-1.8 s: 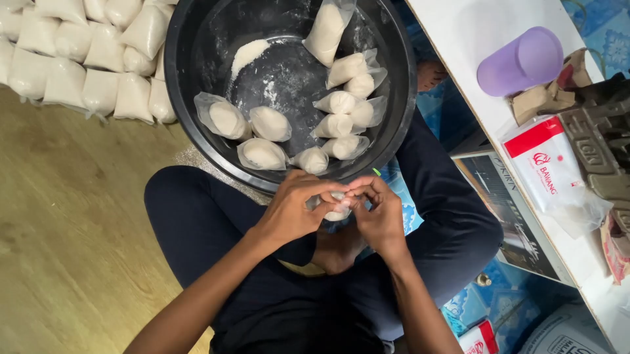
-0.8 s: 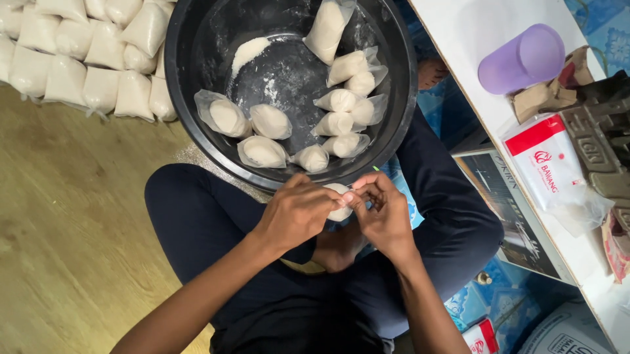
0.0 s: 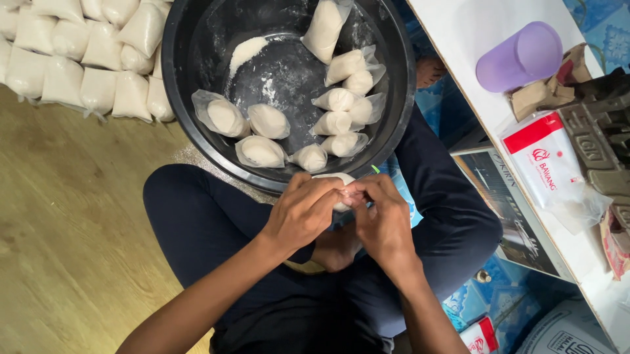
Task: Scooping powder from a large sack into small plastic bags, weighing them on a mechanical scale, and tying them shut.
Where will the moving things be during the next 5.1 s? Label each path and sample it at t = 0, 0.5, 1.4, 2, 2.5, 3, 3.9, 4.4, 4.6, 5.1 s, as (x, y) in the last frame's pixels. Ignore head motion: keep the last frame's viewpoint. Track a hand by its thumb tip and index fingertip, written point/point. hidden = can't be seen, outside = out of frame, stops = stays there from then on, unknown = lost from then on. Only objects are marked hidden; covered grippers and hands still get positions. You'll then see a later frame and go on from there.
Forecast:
small clear plastic bag of white powder: (338, 191) (336, 181) (330, 180) (336, 182) (336, 163) (337, 164) (346, 165) (344, 188) (345, 187) (339, 196)
left hand: (340, 187)/(338, 204) (332, 178)/(332, 176) (324, 170)/(324, 169) (338, 177)/(337, 169) (335, 176)/(334, 184) (327, 164)/(345, 151) (344, 150)/(344, 157) (330, 182)/(334, 188) (331, 179)/(335, 185) (330, 191)/(331, 194)
right hand: (347, 195)/(347, 190) (349, 183)/(354, 180) (340, 189)/(344, 198) (351, 185)/(357, 196) (349, 176)/(348, 185) (342, 183)/(343, 192) (374, 189)/(369, 196) (384, 186)/(377, 194) (379, 208)/(381, 184) (354, 200)/(358, 199)

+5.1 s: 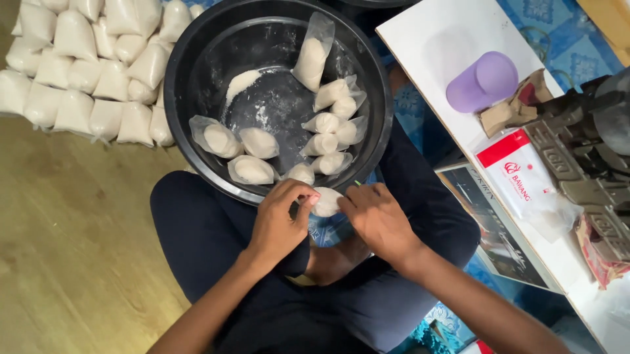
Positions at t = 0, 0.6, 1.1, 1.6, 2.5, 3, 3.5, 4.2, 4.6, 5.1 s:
small clear plastic bag of white powder: (326, 202) (333, 201) (335, 197) (325, 209) (314, 204) (358, 149) (334, 232) (348, 179) (398, 92) (322, 193)
left hand: (316, 196)/(317, 199) (313, 196)/(313, 192) (326, 193)/(311, 205) (316, 215)/(306, 210) (313, 203)/(299, 204) (380, 225)/(347, 221) (312, 262)/(307, 259) (343, 168)/(319, 180) (388, 181)/(401, 165) (305, 227)/(304, 226)
right hand: (340, 206)/(345, 206) (352, 195)/(357, 209) (337, 221)/(351, 185) (331, 209)/(345, 227) (328, 215)/(336, 225) (342, 197)/(347, 220) (348, 203)/(347, 210) (378, 186)/(377, 200) (367, 201)/(376, 203) (364, 193)/(356, 213)

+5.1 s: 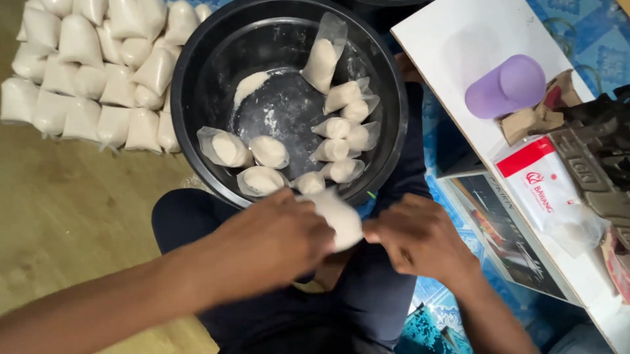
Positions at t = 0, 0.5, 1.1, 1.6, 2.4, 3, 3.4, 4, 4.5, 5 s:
small clear plastic bag of white powder: (337, 221) (358, 210) (348, 206) (346, 214) (348, 209) (352, 219) (354, 213) (354, 212) (367, 201) (364, 200)
left hand: (319, 257)/(319, 256) (348, 201)/(344, 222) (346, 212)/(349, 210) (350, 206)/(340, 199) (345, 213)/(347, 205) (349, 227)/(352, 206) (355, 228)/(357, 203) (357, 210)/(361, 205) (374, 202)/(371, 192) (374, 198)/(368, 192)
right hand: (382, 223)/(373, 243) (380, 205)/(378, 222) (360, 212)/(349, 199) (357, 203)/(371, 184) (348, 212)/(344, 207) (363, 209)/(350, 215) (367, 208)/(353, 218) (366, 206)/(369, 213) (379, 198)/(377, 201) (376, 192)/(374, 196)

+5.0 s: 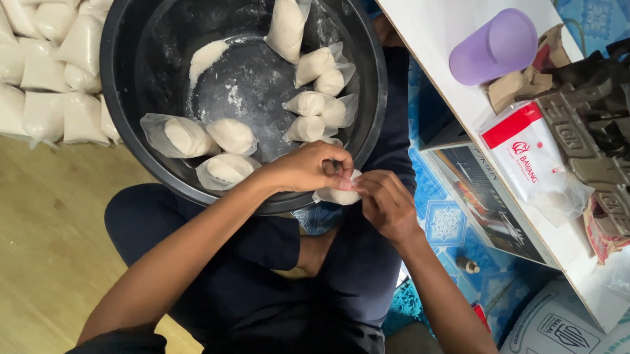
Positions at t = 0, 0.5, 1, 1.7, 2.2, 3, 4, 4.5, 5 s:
left hand: (353, 187)/(346, 180) (347, 185)/(342, 183) (343, 172)/(336, 176) (340, 181)/(333, 177) (338, 185)/(335, 184) (330, 171)/(317, 184) (328, 182)/(334, 183) (330, 174)/(336, 172) (341, 179)/(337, 175)
right hand: (354, 181)/(352, 185) (352, 182)/(351, 190) (347, 185)/(352, 187) (350, 191)/(353, 194) (342, 193)/(347, 194) (350, 206)/(354, 212) (338, 196)/(344, 211) (337, 202)/(339, 210) (359, 178)/(358, 194)

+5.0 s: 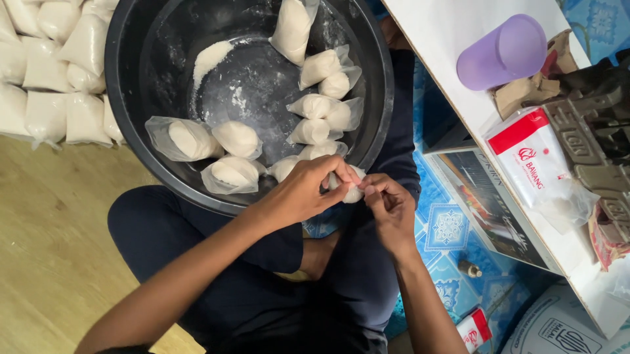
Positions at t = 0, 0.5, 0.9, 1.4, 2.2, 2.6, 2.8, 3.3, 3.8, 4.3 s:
small clear plastic bag of white powder: (349, 185) (346, 187) (342, 175) (358, 204) (365, 186) (360, 182) (365, 182) (359, 178) (366, 184) (365, 182)
left hand: (350, 185)/(346, 182) (355, 183)/(349, 179) (347, 186)/(357, 187) (357, 189)/(359, 196) (379, 171)/(378, 174) (374, 169)/(375, 163) (372, 170)/(382, 177) (371, 176)/(375, 165) (371, 173)/(386, 153) (371, 176)/(384, 153)
right hand: (367, 183)/(365, 199) (354, 193)/(356, 191) (357, 191)/(358, 193) (366, 190)/(373, 184) (381, 178)/(387, 178) (380, 173)/(384, 171) (380, 173)/(384, 169) (371, 178)/(374, 167) (379, 177)/(383, 171) (382, 173)/(382, 176)

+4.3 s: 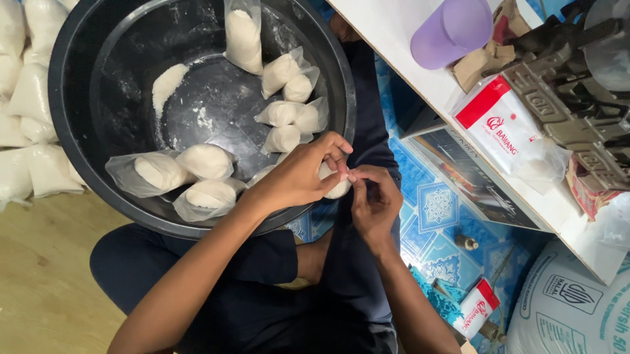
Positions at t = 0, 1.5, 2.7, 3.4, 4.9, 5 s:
small clear plastic bag of white powder: (336, 183) (343, 195) (343, 196) (348, 198) (345, 192) (344, 192)
left hand: (340, 176)/(349, 152) (345, 180)/(348, 181) (340, 187)/(345, 185) (348, 191)/(355, 189) (355, 193)/(355, 185) (354, 191)/(354, 185)
right hand: (352, 171)/(352, 174) (352, 194)/(356, 190) (350, 195)/(353, 187) (357, 198)/(361, 199) (358, 185)/(360, 184) (357, 185)/(359, 185)

